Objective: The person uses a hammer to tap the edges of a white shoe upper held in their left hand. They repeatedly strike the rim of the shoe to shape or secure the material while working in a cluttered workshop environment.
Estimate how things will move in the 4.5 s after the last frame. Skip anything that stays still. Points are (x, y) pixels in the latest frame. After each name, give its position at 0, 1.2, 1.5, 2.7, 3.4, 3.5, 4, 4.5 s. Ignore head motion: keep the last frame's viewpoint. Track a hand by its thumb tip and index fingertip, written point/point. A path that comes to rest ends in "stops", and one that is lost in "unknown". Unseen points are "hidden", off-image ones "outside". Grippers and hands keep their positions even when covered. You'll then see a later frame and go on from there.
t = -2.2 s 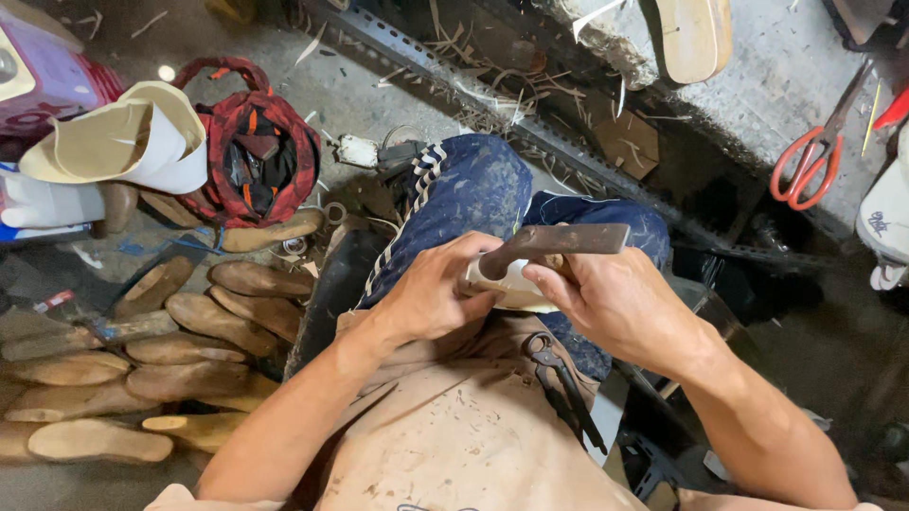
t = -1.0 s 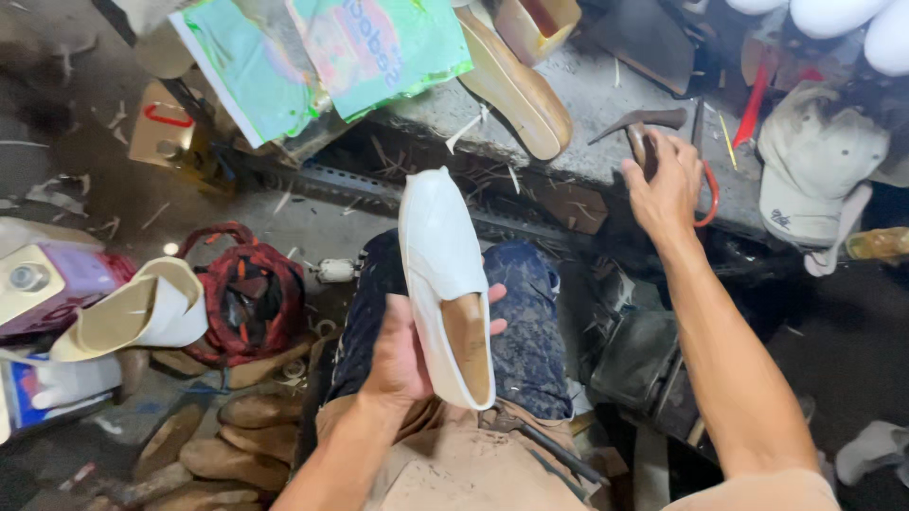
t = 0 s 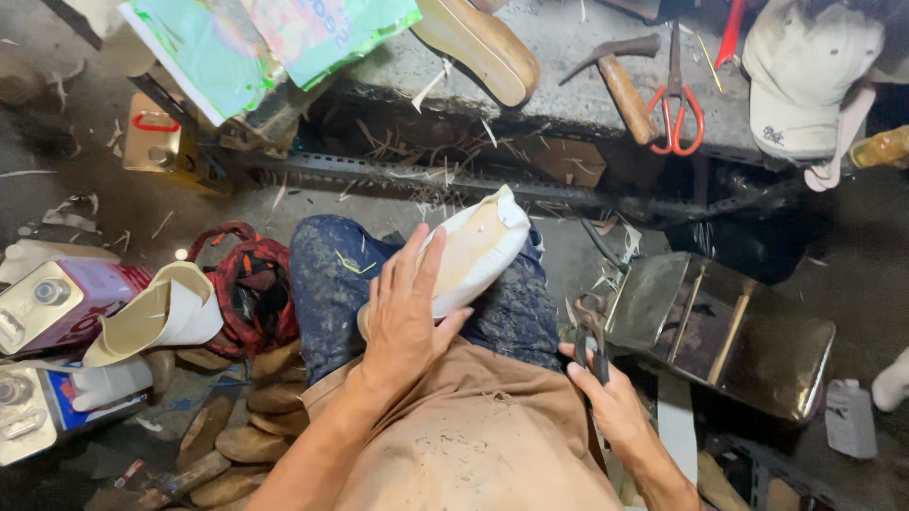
white shoe on wooden last: (457, 260) (473, 267) (457, 288) (459, 282) (473, 247) (473, 247) (478, 266) (461, 287)
black-handled pincer pliers: (589, 338) (550, 290) (546, 306) (540, 295) (528, 279) (527, 279) (532, 306) (540, 319)
left hand: (466, 314)/(439, 233) (498, 282)/(490, 231) (490, 293)/(496, 250) (496, 287)/(506, 242) (484, 257)/(501, 218) (484, 258)/(500, 219) (491, 279)/(509, 235) (520, 276)/(511, 262)
right hand: (573, 365)/(560, 349) (560, 323)/(544, 312) (561, 342)/(554, 302) (564, 337)/(553, 315) (536, 311)/(528, 289) (535, 313)/(528, 288) (541, 334)/(539, 336) (547, 333)/(551, 344)

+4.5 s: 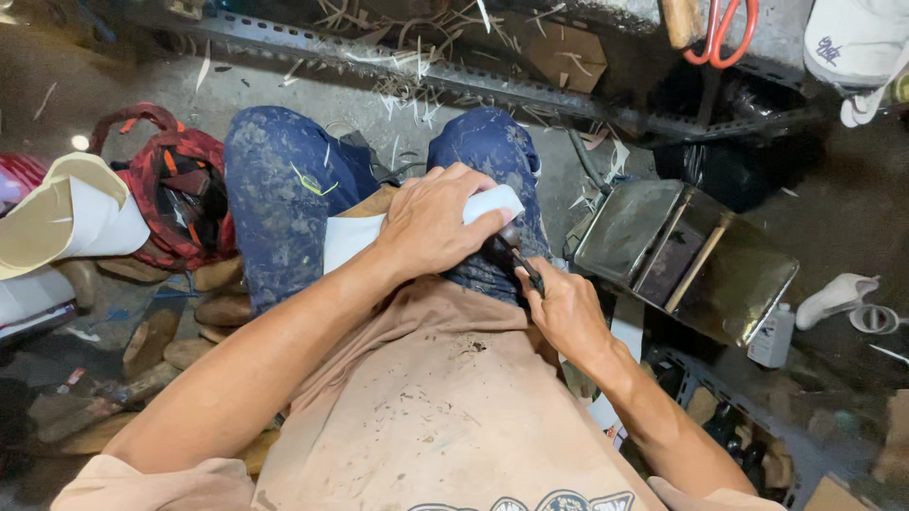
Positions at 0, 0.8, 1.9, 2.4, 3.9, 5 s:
white shoe on wooden last: (433, 223) (445, 204) (405, 211) (415, 215) (400, 224) (436, 235)
black-handled pincer pliers: (521, 264) (547, 222) (539, 252) (539, 260) (504, 331) hidden
left hand: (505, 217)/(494, 195) (472, 202)/(476, 174) (392, 225)/(420, 195) (396, 235)/(425, 195) (341, 179)/(418, 173) (379, 189)/(423, 179)
right hand: (525, 275)/(528, 287) (539, 256)/(574, 212) (532, 249)/(521, 242) (527, 258)/(514, 254) (512, 350)/(523, 327) (477, 336)/(488, 276)

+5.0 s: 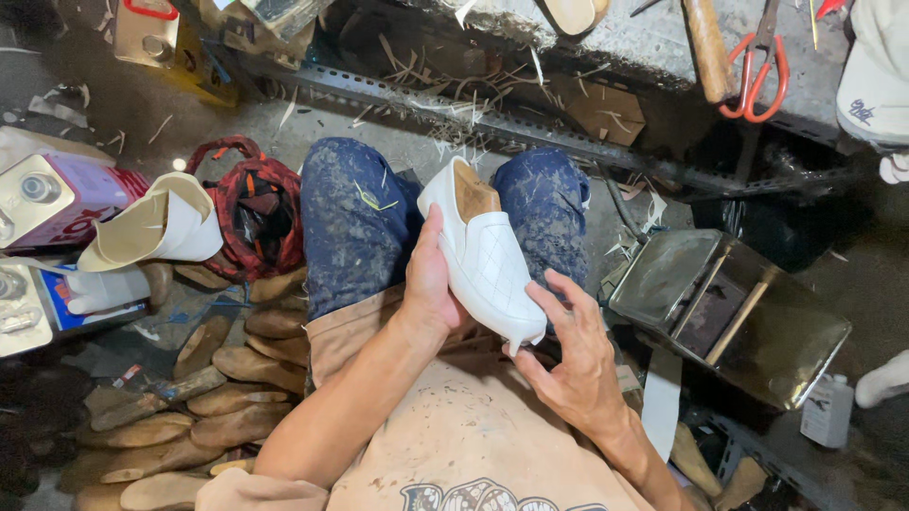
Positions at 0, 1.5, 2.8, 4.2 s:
white shoe on wooden last: (483, 255) (482, 231) (473, 228) (493, 214)
black-handled pincer pliers: hidden (565, 274) (548, 298) (554, 251)
left hand: (437, 210)/(475, 205) (514, 237)/(524, 198) (509, 229)/(522, 197) (505, 219)/(521, 192)
right hand: (518, 347)/(533, 289) (569, 303)/(571, 329) (557, 320)/(555, 308) (561, 266)/(556, 258)

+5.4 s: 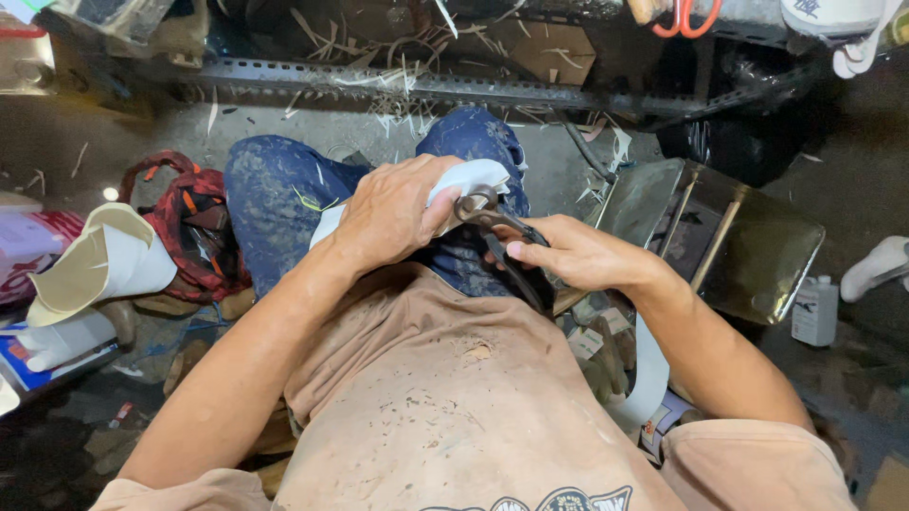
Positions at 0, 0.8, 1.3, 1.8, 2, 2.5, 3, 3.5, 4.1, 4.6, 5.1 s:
white shoe on wooden last: (443, 192) (442, 193) (442, 194) (441, 198) (440, 198) (418, 226) (419, 224) (423, 228) (430, 204) (424, 212) (425, 212)
wooden-handled hammer: (643, 9) (643, 9) (643, 9) (643, 9) (643, 9) hidden hidden hidden outside (576, 202) (556, 205)
black-handled pincer pliers: (508, 238) (516, 228) (506, 285) (523, 219) (522, 217) (526, 257) (520, 261) (505, 368) (497, 338) stops
left hand: (459, 193)/(464, 171) (457, 193)/(466, 171) (458, 196)/(467, 168) (460, 201)/(470, 171) (459, 193)/(469, 172) (479, 232)/(480, 199) (480, 226)/(477, 195) (503, 213)/(477, 203) (470, 171)/(461, 163) (457, 203)/(465, 155) (463, 203)/(471, 153)
right hand: (505, 246)/(490, 253) (520, 248)/(518, 267) (515, 308)/(498, 295) (531, 238)/(527, 250) (539, 234)/(543, 240) (535, 276)/(536, 264) (527, 278)/(535, 288) (518, 395)/(515, 353) outside (540, 208)/(541, 196) (529, 209)/(524, 202)

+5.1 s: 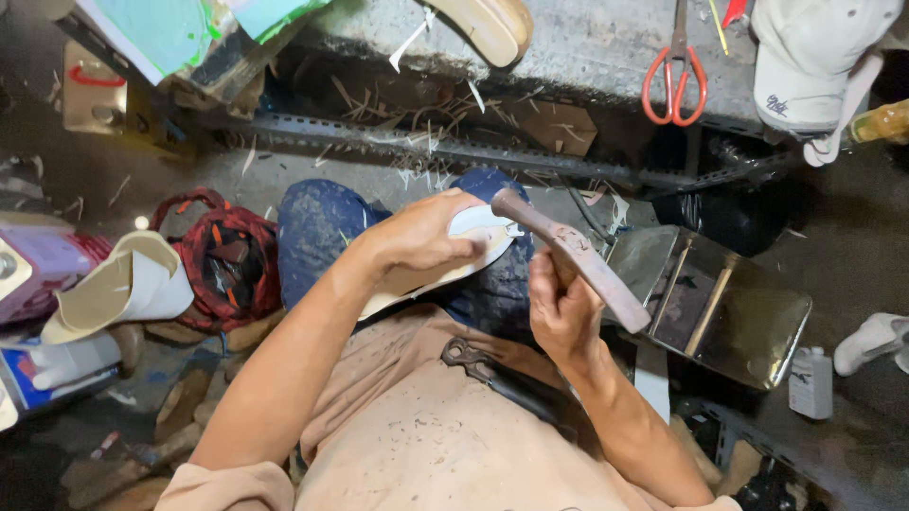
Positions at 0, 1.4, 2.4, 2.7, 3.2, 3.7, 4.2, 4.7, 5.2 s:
white shoe on wooden last: (443, 260) (437, 284) (444, 281) (439, 251) (442, 252) (441, 253) (441, 253) (428, 265) (398, 249)
wooden-handled hammer: (565, 260) (551, 286) (627, 280) (569, 249) (531, 186) (534, 291) (553, 255) (604, 49) (607, 67)
left hand: (479, 253)/(488, 210) (489, 286)/(461, 252) (430, 315)/(414, 286) (431, 282)/(412, 257) (431, 284)/(410, 260) (429, 281)/(409, 254) (428, 280)/(410, 256) (451, 342)/(445, 323) (356, 235)/(401, 210)
right hand: (541, 262)/(536, 256) (513, 279)/(520, 269) (605, 283)/(595, 286) (539, 246)/(536, 242) (508, 199)/(517, 219) (498, 298)/(512, 301) (522, 248)/(528, 233) (603, 62)/(619, 51) (493, 191)/(490, 166)

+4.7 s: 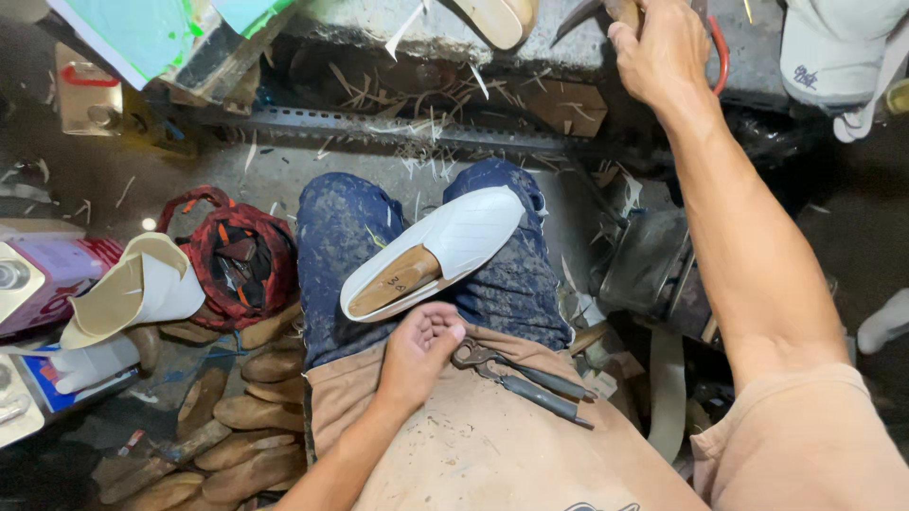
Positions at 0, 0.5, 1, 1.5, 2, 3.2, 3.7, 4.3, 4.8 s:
white shoe on wooden last: (435, 253) (404, 237) (414, 243) (417, 241) (436, 242) (488, 257) (489, 237) (491, 261) (467, 242)
wooden-handled hammer: (619, 11) (624, 32) stops
black-handled pincer pliers: (521, 379) (521, 379) (521, 379) (521, 379) (520, 356) (580, 284) (521, 339) (580, 283) (554, 314)
left hand: (461, 331)/(454, 312) (359, 224)/(405, 196) (374, 222)/(425, 204) (377, 217)/(430, 203) (385, 272)/(452, 285) (519, 264)/(525, 208) (484, 232)/(496, 189) (518, 267)/(524, 214) (491, 254)/(470, 187)
right hand: (618, 27)/(636, 14) (501, 173)/(497, 146) (483, 184)/(485, 171) (486, 183)/(486, 171) (521, 347)/(538, 343) (629, 320)/(610, 269) (554, 371)/(551, 341) (619, 310)/(615, 284) (571, 343)/(570, 322)

